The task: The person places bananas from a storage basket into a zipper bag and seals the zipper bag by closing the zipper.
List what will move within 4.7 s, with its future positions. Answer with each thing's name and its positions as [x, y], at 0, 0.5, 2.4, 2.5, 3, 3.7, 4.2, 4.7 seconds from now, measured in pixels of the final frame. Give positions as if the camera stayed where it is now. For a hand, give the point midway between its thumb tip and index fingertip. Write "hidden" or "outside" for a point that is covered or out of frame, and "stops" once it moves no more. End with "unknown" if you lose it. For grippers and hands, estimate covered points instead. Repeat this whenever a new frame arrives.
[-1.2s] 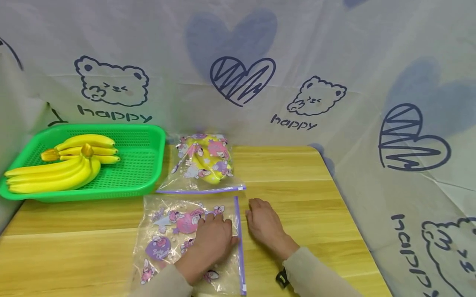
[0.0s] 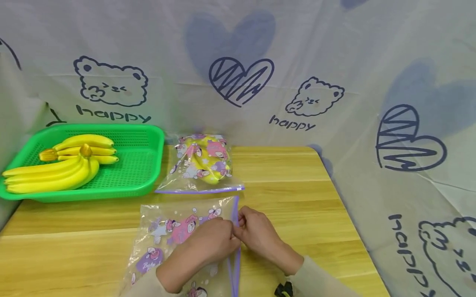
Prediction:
clear zipper bag with cartoon print: [183, 241] [208, 236] [212, 216] [215, 217] [213, 214] stops
left hand: [230, 237] [213, 201] [168, 186] [174, 184] [172, 177] [178, 179] [171, 183] [182, 179]
right hand: [236, 221] [232, 197] [261, 174] [259, 174] [258, 175] [248, 180] [250, 178] [245, 180]

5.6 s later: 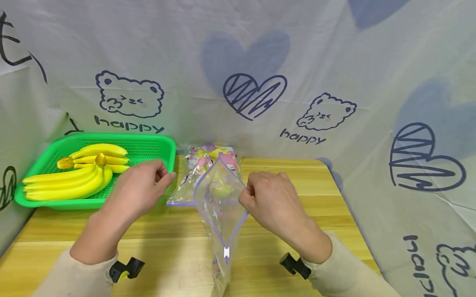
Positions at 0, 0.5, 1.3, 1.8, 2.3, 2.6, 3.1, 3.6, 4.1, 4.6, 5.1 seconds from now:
large yellow banana bunch: [72, 182] [72, 182] [66, 182] [73, 179] [101, 179] [106, 181] [106, 180] [119, 176] stops
left hand: [170, 176] [131, 163] [105, 161] [106, 162] [123, 157] [126, 160] [123, 179] [136, 164] [127, 172] stops

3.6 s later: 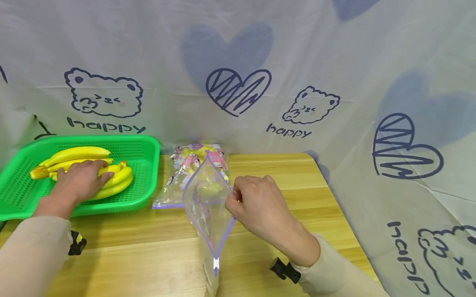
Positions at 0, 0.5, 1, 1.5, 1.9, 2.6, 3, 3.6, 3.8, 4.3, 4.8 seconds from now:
clear zipper bag with cartoon print: [210, 227] [210, 226] [210, 226] [212, 226] [211, 226] [243, 225] [253, 224] [233, 232] [233, 235] [233, 236] [222, 237]
large yellow banana bunch: [97, 181] [96, 181] [96, 182] [96, 180] [105, 171] [133, 167] [140, 170] [161, 191] [175, 206] [175, 222] [183, 226]
left hand: [116, 167] [107, 176] [104, 179] [105, 177] [115, 170] [142, 168] [146, 170] [167, 187] [180, 198] [184, 207] [190, 207]
right hand: [238, 198] [238, 199] [238, 200] [239, 199] [239, 199] [261, 191] [265, 193] [231, 195] [229, 197] [229, 200] [219, 207]

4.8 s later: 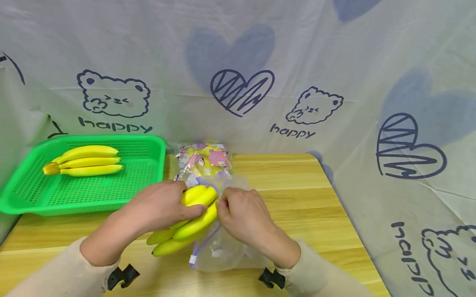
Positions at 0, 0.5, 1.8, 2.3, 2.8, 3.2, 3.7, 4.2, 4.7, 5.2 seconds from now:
clear zipper bag with cartoon print: [225, 233] [222, 232] [221, 235] [224, 237] [223, 227] [228, 229] [227, 227] [213, 235] stops
large yellow banana bunch: [187, 219] [193, 222] [203, 220] [207, 220] [226, 226] [227, 227] [229, 231] [217, 236] stops
left hand: [194, 204] [199, 190] [202, 187] [209, 193] [187, 197] [195, 199] [206, 191] [197, 203] [173, 211] [186, 223]
right hand: [223, 204] [217, 205] [212, 206] [215, 204] [229, 197] [241, 201] [258, 203] [254, 207] [253, 205] [246, 210]

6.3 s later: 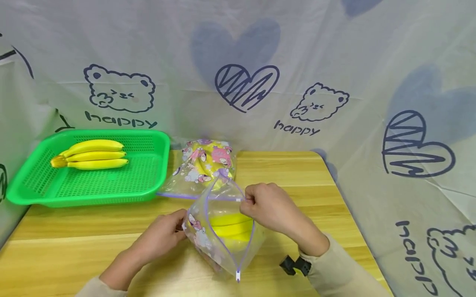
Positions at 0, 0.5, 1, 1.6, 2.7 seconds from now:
large yellow banana bunch: [227, 230] [226, 231] [227, 228] [229, 220] [230, 223]
left hand: [194, 222] [194, 228] [197, 229] [206, 231] [196, 218]
right hand: [251, 204] [251, 201] [236, 195] [238, 193] [257, 193]

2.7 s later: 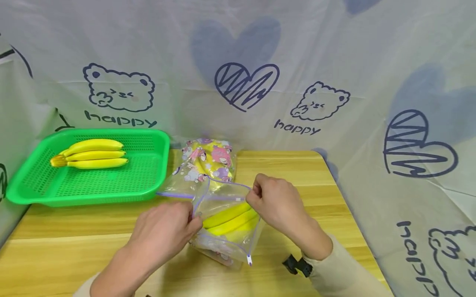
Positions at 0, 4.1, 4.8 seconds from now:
clear zipper bag with cartoon print: [227, 224] [236, 246] [221, 228]
large yellow banana bunch: [229, 223] [232, 240] [221, 224]
left hand: [195, 218] [204, 222] [177, 199]
right hand: [257, 193] [221, 223] [258, 207]

